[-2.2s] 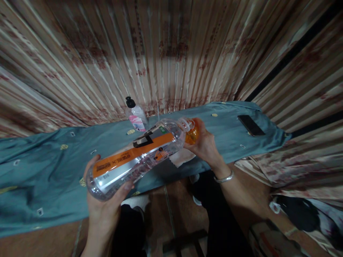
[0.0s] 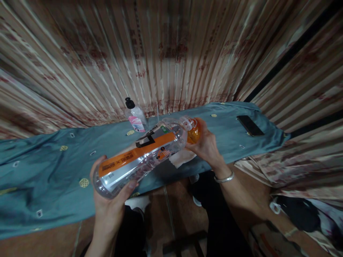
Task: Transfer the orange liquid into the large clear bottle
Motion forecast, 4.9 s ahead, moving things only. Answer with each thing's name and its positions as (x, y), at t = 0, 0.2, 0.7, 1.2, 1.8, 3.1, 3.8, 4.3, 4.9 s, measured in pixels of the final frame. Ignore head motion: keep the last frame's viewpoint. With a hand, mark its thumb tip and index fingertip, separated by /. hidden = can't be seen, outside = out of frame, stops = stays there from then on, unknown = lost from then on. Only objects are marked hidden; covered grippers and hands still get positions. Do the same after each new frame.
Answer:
large clear bottle with orange and silver label: (141, 158) (142, 158) (145, 157) (148, 154) (148, 156) (146, 152) (141, 153) (132, 152) (134, 153)
small orange bottle: (194, 133) (194, 133) (193, 133) (192, 134) (192, 133) (189, 135) (186, 134) (181, 130) (181, 130)
left hand: (136, 179)/(107, 157) (137, 178)/(108, 157) (138, 181)/(112, 156) (135, 175)/(121, 157) (130, 174)/(128, 160) (128, 172)/(127, 158) (124, 174)/(115, 158) (116, 176)/(108, 161) (123, 177)/(105, 156)
right hand: (180, 139)/(192, 119) (180, 139)/(192, 119) (180, 139)/(192, 119) (181, 139)/(191, 119) (182, 138)/(194, 119) (180, 141)/(189, 120) (178, 139)/(185, 119) (173, 138)/(179, 118) (173, 137)/(181, 116)

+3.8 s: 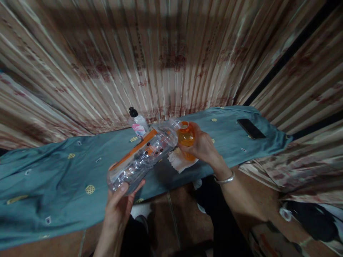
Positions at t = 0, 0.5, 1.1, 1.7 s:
large clear bottle with orange and silver label: (144, 158) (135, 158) (138, 159) (133, 163)
left hand: (128, 180)/(119, 164) (121, 181)/(113, 167) (127, 182)/(110, 163) (124, 185)/(110, 168)

